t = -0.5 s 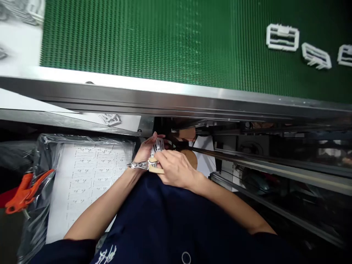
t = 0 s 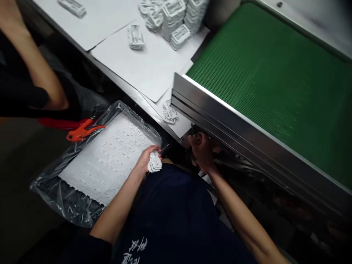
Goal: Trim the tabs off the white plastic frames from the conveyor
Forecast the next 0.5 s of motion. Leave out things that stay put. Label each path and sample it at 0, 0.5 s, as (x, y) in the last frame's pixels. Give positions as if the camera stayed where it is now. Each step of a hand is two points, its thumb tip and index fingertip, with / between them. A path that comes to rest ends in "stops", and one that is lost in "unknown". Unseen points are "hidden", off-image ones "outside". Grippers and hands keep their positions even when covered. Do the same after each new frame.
stack of white plastic frames: (155, 162) (118, 125)
left hand: (158, 146)/(159, 148) (129, 122)/(125, 120)
right hand: (190, 138)/(196, 135) (173, 131)/(175, 127)

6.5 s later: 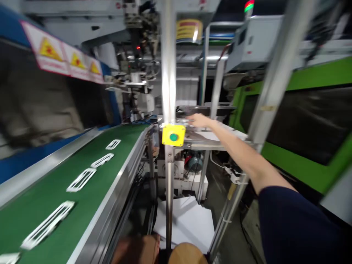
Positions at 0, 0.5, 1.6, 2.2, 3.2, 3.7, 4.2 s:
white plastic frame: (8, 259) (8, 259) outside outside outside outside outside
right hand: (185, 129)/(184, 126) (91, 244)/(71, 246) unknown

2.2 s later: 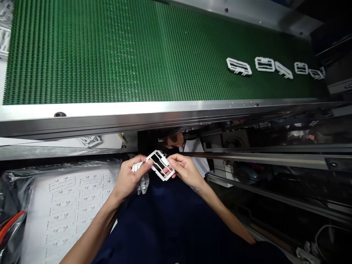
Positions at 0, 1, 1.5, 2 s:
stack of white plastic frames: (141, 178) (132, 165) (132, 167) (130, 171)
white plastic frame: (161, 165) (162, 172) (162, 174) (163, 175)
left hand: (152, 161)/(150, 169) (147, 167)/(147, 171) (147, 170)/(146, 175) (148, 175)/(147, 178)
right hand: (170, 160)/(166, 163) (167, 167)/(166, 168) (167, 170)/(166, 171) (169, 172)/(167, 172)

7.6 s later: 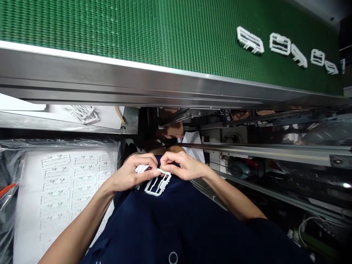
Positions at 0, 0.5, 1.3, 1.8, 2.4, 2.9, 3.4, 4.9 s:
cutting pliers with beige handles: (120, 116) (120, 116) (120, 116) (120, 116) (116, 114) (134, 115) (160, 158) (168, 147)
stack of white plastic frames: (141, 171) (138, 172) (127, 164) (121, 168) (113, 181) (112, 181) (120, 176) (130, 168)
white plastic frame: (158, 183) (156, 178) (151, 175) (144, 180) (138, 185) (136, 185) (142, 180) (138, 163)
left hand: (159, 173)/(157, 177) (157, 165)/(153, 171) (148, 156)/(147, 161) (140, 161)/(139, 164) (131, 169)/(132, 173) (130, 167)/(130, 173) (139, 162)/(138, 167) (134, 151)/(148, 146)
right hand: (164, 170)/(164, 171) (164, 160)/(166, 163) (152, 166)/(150, 168) (144, 167)/(142, 171) (113, 123)/(124, 116) (137, 120)/(137, 122) (173, 162)/(165, 158) (172, 153)/(167, 144)

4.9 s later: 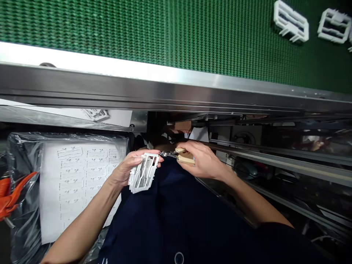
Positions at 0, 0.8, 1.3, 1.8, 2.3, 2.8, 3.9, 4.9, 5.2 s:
cutting pliers with beige handles: (179, 155) (175, 159) (172, 157) (171, 157) (171, 156) (170, 155) (171, 153) (171, 146) (170, 146)
stack of white plastic frames: (139, 177) (138, 181) (139, 179) (139, 178) (139, 179) (140, 178) (139, 176) (136, 166) (136, 166)
white plastic frame: (147, 171) (146, 176) (146, 171) (147, 172) (146, 171) (147, 170) (145, 169) (141, 160) (140, 160)
left hand: (144, 160)/(157, 152) (141, 164)/(157, 157) (143, 159)/(156, 152) (144, 160)/(156, 152) (144, 158)/(157, 150) (143, 157)/(156, 149) (141, 155)/(155, 149) (136, 144)/(147, 139) (136, 144)/(147, 139)
right hand: (182, 161)/(177, 151) (179, 163)/(175, 157) (176, 161)/(171, 150) (175, 160)/(173, 151) (174, 157)/(174, 149) (173, 156)/(174, 148) (174, 156)/(171, 151) (169, 153)/(168, 150) (167, 155)/(166, 151)

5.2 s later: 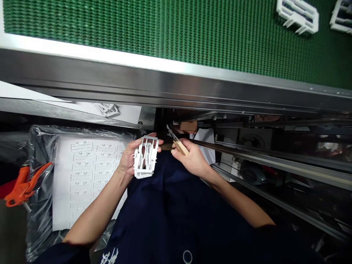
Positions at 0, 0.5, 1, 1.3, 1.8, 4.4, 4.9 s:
cutting pliers with beige handles: (178, 142) (171, 143) (177, 132) (168, 139) (152, 153) hidden hidden
stack of white plastic frames: (144, 161) (145, 160) (143, 157) (147, 156) (151, 167) hidden hidden
white plastic frame: (148, 155) (151, 151) (162, 144) (161, 149) hidden hidden hidden
left hand: (144, 139)/(155, 135) (147, 137)/(156, 133) (144, 133)/(150, 131) (151, 135)/(152, 132) (155, 139)/(160, 140) unknown
right hand: (174, 151)/(173, 148) (163, 152)/(166, 148) (170, 144)/(170, 139) (169, 148)/(165, 140) (152, 160)/(151, 153) unknown

